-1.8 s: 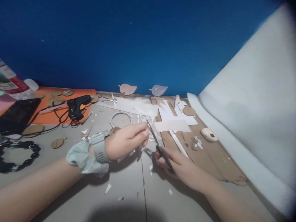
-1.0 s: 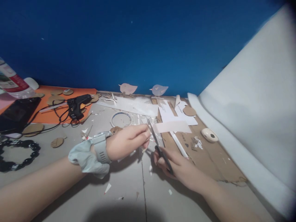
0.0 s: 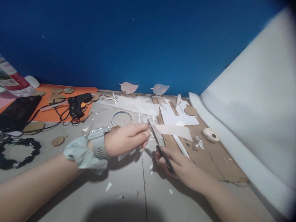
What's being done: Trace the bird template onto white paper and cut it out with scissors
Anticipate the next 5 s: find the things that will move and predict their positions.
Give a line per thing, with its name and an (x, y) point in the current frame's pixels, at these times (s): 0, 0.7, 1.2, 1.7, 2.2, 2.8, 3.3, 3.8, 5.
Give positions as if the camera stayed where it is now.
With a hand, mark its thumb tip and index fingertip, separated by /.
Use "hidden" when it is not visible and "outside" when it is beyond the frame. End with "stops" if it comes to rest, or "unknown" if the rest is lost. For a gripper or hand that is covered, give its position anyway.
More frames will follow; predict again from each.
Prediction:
black-handled scissors: (159, 146) (158, 144) (159, 144) (158, 145) (158, 144) (157, 144) (157, 144) (157, 144) (175, 135)
white paper strip: (171, 130) (172, 128) (173, 135) (172, 135) (172, 136) (173, 137) (173, 139) (173, 140) hidden
left hand: (151, 131)/(145, 144) (151, 129)/(147, 142) (151, 129)/(148, 141) (152, 129)/(147, 143) (152, 130)/(146, 143) (151, 132)/(146, 144) (152, 132)/(146, 144) (152, 133)/(147, 146) (154, 148)/(148, 156)
right hand: (157, 154)/(159, 164) (156, 153)/(159, 162) (154, 153)/(161, 164) (154, 153)/(160, 164) (155, 154)/(160, 165) (154, 154)/(159, 164) (154, 153)/(160, 164) (155, 154)/(157, 163) (160, 145)/(162, 143)

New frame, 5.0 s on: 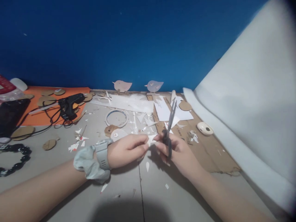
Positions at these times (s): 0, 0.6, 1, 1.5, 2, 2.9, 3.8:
black-handled scissors: (168, 131) (161, 137) (161, 136) (159, 138) (172, 129) (175, 126) (177, 127)
white paper strip: hidden (149, 138) (149, 138) (149, 138) (152, 140) (155, 131) (157, 131)
small white teardrop paper cutout: (151, 141) (150, 150) (151, 150) (151, 168) stops
left hand: (149, 146)/(143, 154) (146, 155)/(142, 159) (148, 154)/(142, 157) (143, 131)/(143, 132) (144, 139)/(140, 136) (144, 127)/(143, 129) (136, 122)/(138, 121)
right hand: (154, 142)/(156, 140) (151, 148)/(155, 146) (151, 146)/(158, 148) (155, 146)/(156, 148) (162, 135)/(164, 137) (164, 132)/(166, 133) (167, 132)/(170, 134)

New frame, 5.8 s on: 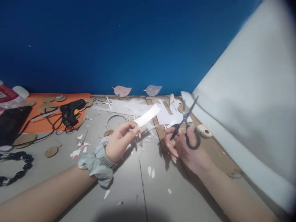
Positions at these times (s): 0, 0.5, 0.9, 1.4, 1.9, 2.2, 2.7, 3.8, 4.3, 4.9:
black-handled scissors: (185, 121) (169, 137) (157, 149) (155, 149) (154, 148) (154, 148) (154, 148) (154, 148) (154, 148) (153, 173)
white paper strip: (148, 116) (149, 115) (154, 120) (161, 126) (160, 125) (159, 125) (159, 124) (156, 124) (151, 125) (143, 148)
left hand: (138, 129)/(138, 133) (140, 129)/(140, 134) (143, 131)/(144, 137) (148, 137)/(148, 143) (147, 136)/(146, 142) (147, 136)/(147, 141) (147, 136)/(146, 141) (146, 136)/(146, 141) (146, 136)/(146, 141) (142, 147)/(137, 152)

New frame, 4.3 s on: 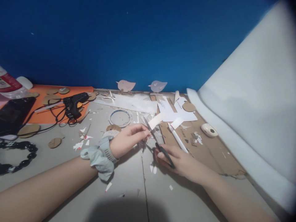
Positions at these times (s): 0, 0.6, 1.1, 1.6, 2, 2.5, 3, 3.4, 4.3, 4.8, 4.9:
black-handled scissors: (157, 145) (156, 169) (156, 167) (155, 168) (155, 168) (156, 168) (156, 167) (157, 166) (157, 171) stops
white paper strip: (155, 121) (147, 144) (148, 141) (149, 142) (149, 143) (149, 143) (149, 141) (150, 139) (151, 143) stops
left hand: (150, 131)/(150, 137) (146, 143)/(140, 147) (148, 140)/(140, 145) (148, 142)/(142, 147) (149, 142)/(142, 148) (149, 142)/(142, 147) (148, 140)/(142, 145) (150, 141)/(142, 144) (151, 143)/(143, 147) (151, 146)/(143, 150) (151, 145)/(143, 149)
right hand: (156, 151)/(160, 160) (160, 187)/(166, 190) (158, 188)/(164, 192) (157, 187)/(163, 192) (158, 188)/(167, 191) (158, 186)/(170, 190) (158, 184)/(170, 189) (160, 181)/(169, 188) (159, 190)/(164, 192) stops

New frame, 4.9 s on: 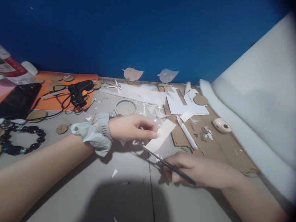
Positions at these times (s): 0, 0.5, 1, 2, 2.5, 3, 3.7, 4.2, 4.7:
white paper strip: (160, 136) (159, 130) (155, 134) (153, 124) (153, 124) (155, 127) (155, 131) (155, 132) (155, 135)
left hand: (161, 137)/(151, 140) (160, 130)/(152, 134) (157, 131)/(147, 133) (158, 118)/(152, 124) (159, 120)/(153, 125) (160, 121)/(152, 127) (160, 126)/(149, 131) (161, 127)/(149, 132) (160, 130)/(148, 134)
right hand: (165, 179)/(170, 184) (168, 174)/(175, 180) (167, 180)/(174, 185) (168, 172)/(174, 177) (168, 174)/(170, 180) (169, 175)/(169, 181) (167, 178)/(172, 182) (168, 178)/(174, 181) (167, 178)/(177, 181)

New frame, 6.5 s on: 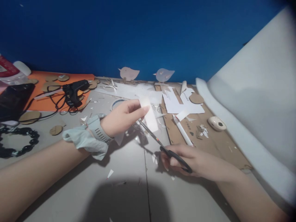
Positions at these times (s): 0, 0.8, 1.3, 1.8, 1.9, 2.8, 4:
black-handled scissors: hidden (164, 143) (165, 141) (166, 140) (166, 140) (167, 138) (169, 135)
white paper strip: (148, 114) (148, 108) (148, 106) (148, 105) stops
left hand: (153, 107)/(149, 114) (150, 102)/(144, 111) (148, 102)/(145, 107) (147, 100)/(141, 112) (147, 101)/(140, 113) (146, 100)/(140, 111) (146, 103)/(142, 112)

